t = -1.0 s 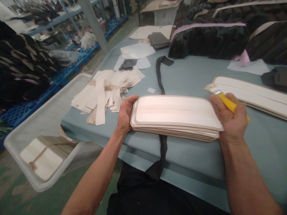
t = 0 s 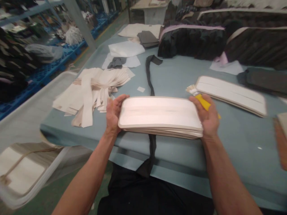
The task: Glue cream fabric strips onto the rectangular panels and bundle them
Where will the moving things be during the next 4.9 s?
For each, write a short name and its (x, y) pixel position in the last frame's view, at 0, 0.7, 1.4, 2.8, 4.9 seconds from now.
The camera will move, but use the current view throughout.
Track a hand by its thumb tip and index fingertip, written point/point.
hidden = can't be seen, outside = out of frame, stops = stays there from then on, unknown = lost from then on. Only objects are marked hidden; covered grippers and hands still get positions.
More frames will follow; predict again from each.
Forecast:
yellow glue brush: (203, 102) (205, 100) (205, 99) (211, 100) (259, 89)
white rectangular panel with center slit: (231, 94) (231, 94) (231, 94) (231, 94) (229, 88)
left hand: (106, 97)/(124, 98) (113, 91)/(126, 96) (179, 137)/(190, 101) (179, 136)/(180, 103) unknown
right hand: (212, 103)/(203, 98) (221, 101)/(206, 97) (221, 98)/(203, 94) (228, 100)/(206, 95) (234, 101)/(245, 94)

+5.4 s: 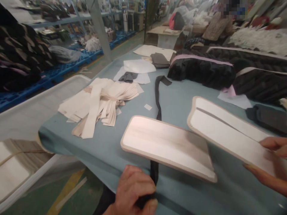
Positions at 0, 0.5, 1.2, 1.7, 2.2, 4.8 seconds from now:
yellow glue brush: (248, 135) (200, 139) (184, 140) (196, 144) (172, 134) outside
white rectangular panel with center slit: (211, 131) (169, 142) (163, 142) (165, 143) (163, 143) (162, 131)
left hand: (153, 193)/(154, 189) (119, 145)/(122, 129) (126, 145)/(124, 128) (127, 143)/(128, 128) (128, 144)/(127, 128) unknown

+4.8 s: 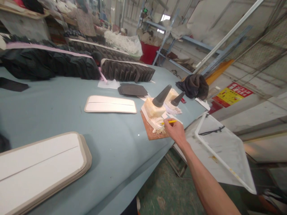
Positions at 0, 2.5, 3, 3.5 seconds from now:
yellow glue brush: (169, 122) hidden outside hidden
white rectangular panel with center slit: (34, 168) (28, 184) (55, 176) (47, 179)

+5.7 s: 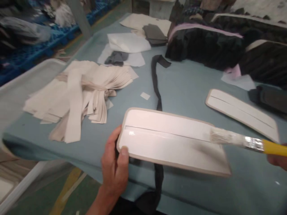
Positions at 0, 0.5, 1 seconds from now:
yellow glue brush: hidden (159, 121) (164, 125)
white rectangular panel with center slit: (173, 140) (153, 138) (152, 137)

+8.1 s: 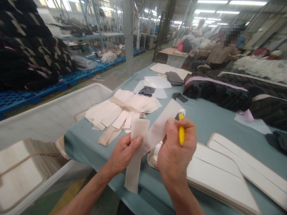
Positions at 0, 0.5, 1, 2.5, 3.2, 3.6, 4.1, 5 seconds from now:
yellow glue brush: (181, 128) (202, 155) (229, 192) (182, 135) (181, 135) (181, 135) (181, 135) (223, 147)
cream fabric strip: (135, 154) (127, 150) (127, 146) stops
cream fabric strip: (161, 127) (179, 161) outside (172, 145) (174, 145) (175, 145) (176, 145) (191, 153)
left hand: (144, 135)/(145, 143) (135, 130)/(133, 126) (198, 192)/(188, 204) (151, 145)/(153, 144) (151, 145)/(153, 143) (152, 141)/(155, 138) (156, 142)/(161, 141) (158, 144)/(161, 142)

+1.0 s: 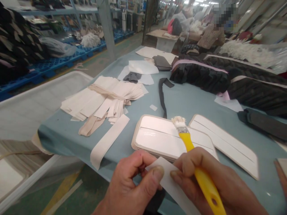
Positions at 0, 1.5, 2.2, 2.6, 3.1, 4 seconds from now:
yellow glue brush: (195, 161) (163, 118) (162, 118) (162, 118) (161, 119) (198, 125)
cream fabric strip: (175, 185) (152, 129) (154, 129) (155, 129) (157, 128) (171, 134)
left hand: (166, 166)/(160, 178) (132, 131)/(135, 130) (133, 131)/(136, 129) (134, 127)/(137, 124) (138, 128)/(143, 126) (140, 129)/(144, 128)
right hand: (176, 171)/(187, 182) (155, 124)/(157, 125) (155, 123)/(158, 124) (155, 124)/(158, 125) (154, 125)/(155, 125) (187, 131)/(193, 132)

